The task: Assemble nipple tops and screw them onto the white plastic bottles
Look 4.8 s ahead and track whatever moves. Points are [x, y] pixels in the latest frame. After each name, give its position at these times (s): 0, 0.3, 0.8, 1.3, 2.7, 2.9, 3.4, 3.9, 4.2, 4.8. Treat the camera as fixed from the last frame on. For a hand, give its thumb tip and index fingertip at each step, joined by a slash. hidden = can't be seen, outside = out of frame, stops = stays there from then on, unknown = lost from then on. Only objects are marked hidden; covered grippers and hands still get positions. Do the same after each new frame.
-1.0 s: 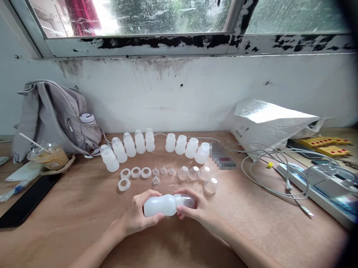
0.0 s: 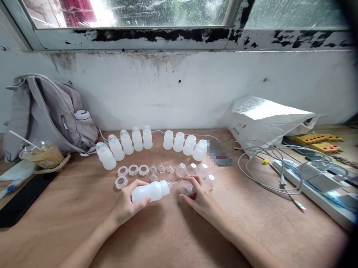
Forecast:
white plastic baby bottle: [147, 194] [147, 193] [148, 193] [147, 192] [157, 204] [158, 204] [156, 209] [155, 211] [155, 211] [153, 207]
clear dome bottle cap: [187, 188] [185, 185] [182, 187] [187, 186] [193, 182] stops
white screw ring: [164, 188] [164, 187] [164, 187] [165, 187] [175, 199] [175, 199] [176, 204] [176, 207] [175, 207] [173, 208]
clear silicone nipple: [172, 185] [171, 184] [172, 184] [172, 184] [182, 197] [183, 197] [183, 203] [183, 205] [183, 206] [180, 203]
left hand: [149, 198]/[148, 189] [149, 197]/[147, 188] [150, 197]/[148, 189] [150, 197]/[148, 189] [157, 213]/[157, 195] [158, 214]/[158, 196] [156, 220]/[156, 199] [156, 223]/[154, 202] [155, 222]/[154, 203] [153, 199]/[154, 206]
right hand: [184, 193]/[182, 181] [188, 187]/[187, 179] [186, 187]/[186, 182] [189, 184]/[192, 180] [178, 196]/[173, 192] [177, 197]/[173, 194] [175, 207]/[174, 201] [174, 209]/[173, 204] [174, 211]/[172, 204] [180, 215]/[169, 206]

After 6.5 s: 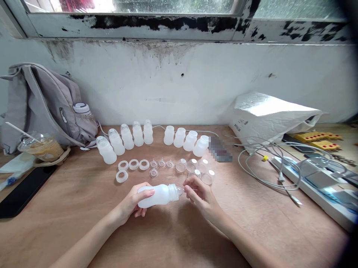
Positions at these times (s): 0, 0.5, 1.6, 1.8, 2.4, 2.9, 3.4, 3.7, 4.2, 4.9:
white plastic baby bottle: [154, 195] [154, 194] [154, 182] [151, 180] [159, 135] stops
white screw ring: [173, 192] [173, 190] [175, 194] [173, 194] [173, 194] [173, 194] [173, 194] [173, 194] [164, 197] [152, 198]
clear silicone nipple: [180, 191] [179, 188] [177, 191] [174, 192] [174, 192] [174, 192] [174, 192] [174, 192] [168, 195] [156, 197]
left hand: [154, 190]/[153, 196] [154, 189]/[153, 195] [151, 188]/[151, 181] [149, 186]/[148, 177] [141, 177]/[142, 171] [142, 179]/[145, 175] [142, 179]/[145, 176] [144, 181]/[147, 178] [146, 197]/[154, 185] [156, 205]/[157, 190]
right hand: [185, 186]/[186, 190] [184, 187]/[186, 192] [176, 183]/[175, 180] [165, 177]/[166, 179] [163, 130]/[161, 131] [162, 129]/[161, 131] [160, 128]/[159, 127] [163, 150]/[165, 150] [167, 194]/[167, 191] [162, 199]/[160, 196]

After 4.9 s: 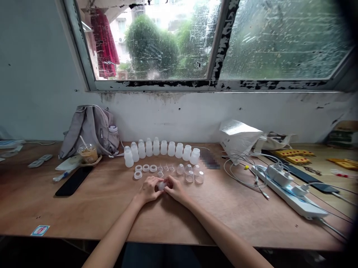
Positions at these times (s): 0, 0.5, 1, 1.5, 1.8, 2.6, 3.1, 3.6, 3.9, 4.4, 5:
white screw ring: [161, 186] [146, 174] stops
clear silicone nipple: [163, 185] [168, 176] [167, 174] stops
white plastic baby bottle: [156, 148] [156, 148] [156, 148] [156, 148] [156, 148] [156, 148] [156, 148] [159, 150] [161, 177] [160, 192] [155, 184]
clear dome bottle cap: [156, 140] [156, 140] [156, 140] [156, 140] [156, 140] [156, 140] [157, 139] [167, 153] [175, 166] [180, 182] [181, 169]
white screw ring: hidden hidden hidden hidden hidden hidden hidden hidden [170, 167] [174, 182] [167, 172]
left hand: [163, 191]/[164, 182] [148, 177]/[146, 171] [147, 176]/[142, 166] [146, 177]/[145, 168] [147, 177]/[147, 170] [162, 184]/[167, 184] [160, 184]/[166, 185] [158, 184]/[165, 184] [158, 179]/[156, 170] [164, 188]/[159, 183] [157, 174]/[155, 178]
right hand: [167, 187]/[166, 185] [169, 179]/[169, 175] [168, 174]/[168, 171] [169, 174]/[168, 171] [172, 175]/[170, 171] [172, 176]/[168, 172] [160, 142]/[157, 135] [160, 146]/[159, 141] [177, 164]/[176, 161] [173, 178]/[172, 180] [188, 170]/[186, 163]

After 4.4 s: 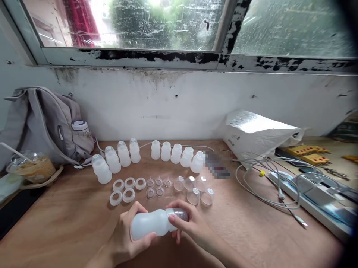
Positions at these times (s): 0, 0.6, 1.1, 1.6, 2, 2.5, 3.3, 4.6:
white plastic baby bottle: [149, 225] [141, 209] [145, 208] [144, 207] [145, 207] [152, 221] [147, 220] [147, 214]
clear dome bottle cap: [180, 218] [181, 193] [175, 209] [181, 196] [181, 200] [181, 194] stops
white screw ring: [170, 220] [159, 198] [161, 200] [161, 198] [162, 198] [169, 212] [168, 215] [167, 206]
clear silicone nipple: hidden [166, 194] [167, 197] [168, 195] [168, 195] [176, 208] [176, 213] [174, 203]
left hand: [154, 234]/[145, 221] [142, 206]/[140, 209] [151, 209]/[143, 206] [149, 210]/[143, 205] [149, 211]/[143, 205] [152, 233]/[149, 215] [148, 220]/[144, 219] [142, 206]/[151, 209]
right hand: [168, 216]/[167, 212] [192, 196]/[189, 184] [169, 214]/[169, 200] [183, 199]/[177, 191] [180, 196]/[180, 187] [168, 206]/[167, 210] [173, 219]/[169, 199] [178, 203]/[176, 202]

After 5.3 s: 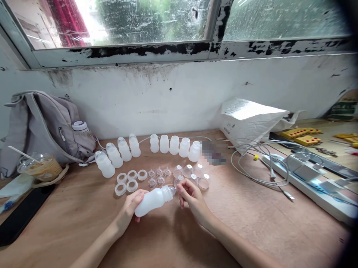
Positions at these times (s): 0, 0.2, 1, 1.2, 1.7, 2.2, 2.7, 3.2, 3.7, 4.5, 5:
white plastic baby bottle: [150, 202] [149, 199] [151, 197] [151, 198] [148, 194] [147, 144] [145, 146] stops
white screw ring: [167, 194] [167, 190] [169, 196] [170, 198] [172, 202] [172, 201] [172, 199] [172, 199] [163, 199] [156, 202] [145, 190]
clear silicone nipple: [173, 191] [174, 188] [172, 193] [172, 195] [173, 197] [173, 197] [172, 196] [173, 195] [168, 198] [161, 200] [163, 191]
left hand: [144, 193]/[152, 196] [144, 193]/[150, 191] [155, 208]/[152, 193] [155, 210]/[147, 183] [154, 191]/[153, 181] [150, 138]/[146, 133] [146, 140]/[144, 136] [150, 138]/[150, 129] [160, 211]/[164, 193] [154, 211]/[161, 195] [144, 194]/[146, 181]
right hand: [178, 184]/[180, 191] [180, 183]/[180, 187] [174, 189]/[175, 193] [173, 192]/[174, 195] [173, 195]/[172, 198] [171, 198]/[170, 198] [171, 198]/[169, 198] [171, 200]/[170, 197] [169, 202]/[167, 197] [166, 203]/[160, 200] [168, 195]/[163, 189]

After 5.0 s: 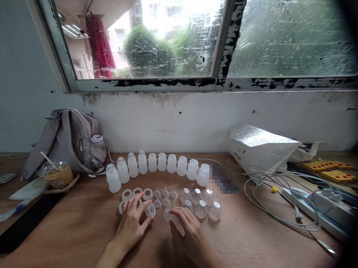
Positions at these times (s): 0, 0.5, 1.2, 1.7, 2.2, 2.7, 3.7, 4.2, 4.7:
white screw ring: [150, 211] [146, 205] stops
clear silicone nipple: [168, 215] [176, 200] [175, 204] stops
white baby bottle with clear cap: [143, 162] [143, 162] [143, 162] [143, 162] [143, 162] [143, 163] [159, 195] [171, 220] [178, 236]
left hand: [148, 215]/[151, 201] [145, 210]/[144, 199] [147, 210]/[147, 195] [147, 210]/[146, 196] [146, 209]/[145, 196] [146, 162]/[141, 149] unknown
right hand: [174, 221]/[169, 213] [181, 204]/[176, 204] [178, 202]/[177, 201] [178, 206]/[175, 204] [187, 229]/[182, 232] [191, 225]/[187, 228] [189, 230]/[184, 232] [195, 223]/[186, 218] [182, 241]/[183, 224]

